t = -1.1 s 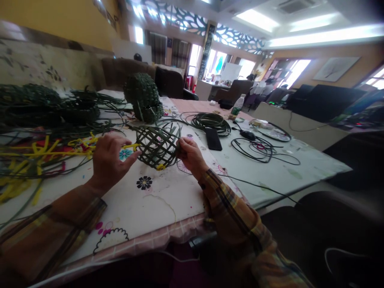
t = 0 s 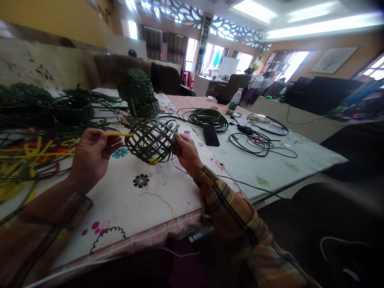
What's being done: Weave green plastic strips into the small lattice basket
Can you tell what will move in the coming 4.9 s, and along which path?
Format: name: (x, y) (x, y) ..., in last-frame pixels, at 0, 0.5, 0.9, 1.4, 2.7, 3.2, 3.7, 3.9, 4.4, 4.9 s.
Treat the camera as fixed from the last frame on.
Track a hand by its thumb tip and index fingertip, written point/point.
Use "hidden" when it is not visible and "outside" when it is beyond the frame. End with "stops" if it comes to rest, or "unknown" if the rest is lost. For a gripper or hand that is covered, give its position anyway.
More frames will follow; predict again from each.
green lattice basket: (151, 141) (155, 137) (154, 137) (156, 134) (146, 144) (137, 170) (131, 177) stops
yellow twist tie: (154, 160) (155, 155) (153, 156) (150, 151) hidden (151, 168) (157, 171) stops
right hand: (173, 130)/(178, 141) (175, 128)/(180, 140) (173, 129)/(179, 142) (178, 128)/(183, 139) (150, 166)/(158, 173) (147, 193)/(148, 196) (146, 195)/(147, 197) (145, 196)/(147, 198) (149, 193)/(150, 196) (149, 193)/(152, 197)

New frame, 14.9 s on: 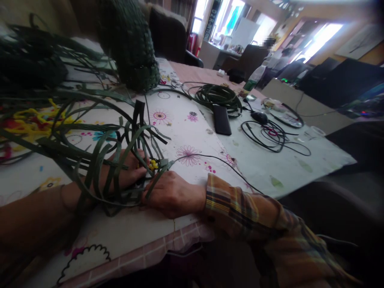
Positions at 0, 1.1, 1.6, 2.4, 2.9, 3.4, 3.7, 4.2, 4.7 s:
green lattice basket: (118, 170) (151, 126) (141, 113) (145, 114) (143, 115) (145, 113) (144, 112) stops
yellow twist tie: (154, 164) (151, 155) (131, 136) (134, 135) (130, 139) (133, 134) stops
left hand: (147, 166)/(144, 165) (87, 113)/(97, 103) (123, 140)/(120, 140) (124, 139)/(127, 140) (118, 144)/(121, 146) (125, 143)/(123, 140) (124, 141)/(123, 138) (118, 143)/(122, 144) (126, 140)/(127, 141)
right hand: (146, 201)/(143, 206) (180, 118)/(184, 135) (172, 104)/(176, 120) (177, 103)/(181, 124) (172, 108)/(177, 122) (176, 107)/(181, 124) (176, 110)/(180, 124) (176, 112)/(180, 125) (171, 112)/(175, 124)

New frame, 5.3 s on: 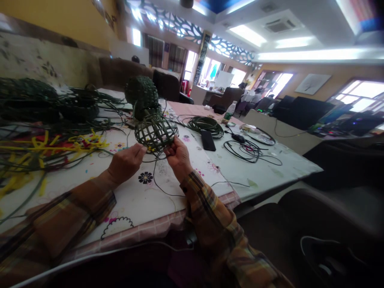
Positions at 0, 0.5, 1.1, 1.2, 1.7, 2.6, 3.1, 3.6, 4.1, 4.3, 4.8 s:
green lattice basket: (155, 135) (155, 135) (155, 135) (155, 135) (156, 136) (141, 135) (137, 132) (152, 127) (157, 135) stops
yellow twist tie: (149, 149) (147, 149) (147, 149) (148, 149) (149, 149) (148, 154) (142, 153) (145, 146) (151, 149) (151, 150) (151, 152)
left hand: (147, 152)/(147, 155) (141, 151)/(141, 152) (144, 150)/(139, 151) (145, 150)/(141, 151) (147, 151)/(144, 152) (151, 157)/(148, 154) (146, 153)/(142, 144) (144, 150)/(138, 148) (146, 153)/(148, 155) stops
right hand: (173, 134)/(177, 142) (173, 134)/(176, 142) (173, 133)/(176, 142) (173, 134)/(176, 142) (175, 134)/(179, 142) (152, 147)/(159, 157) (159, 150)/(165, 158) (170, 133)/(169, 143) (175, 135)/(178, 142) stops

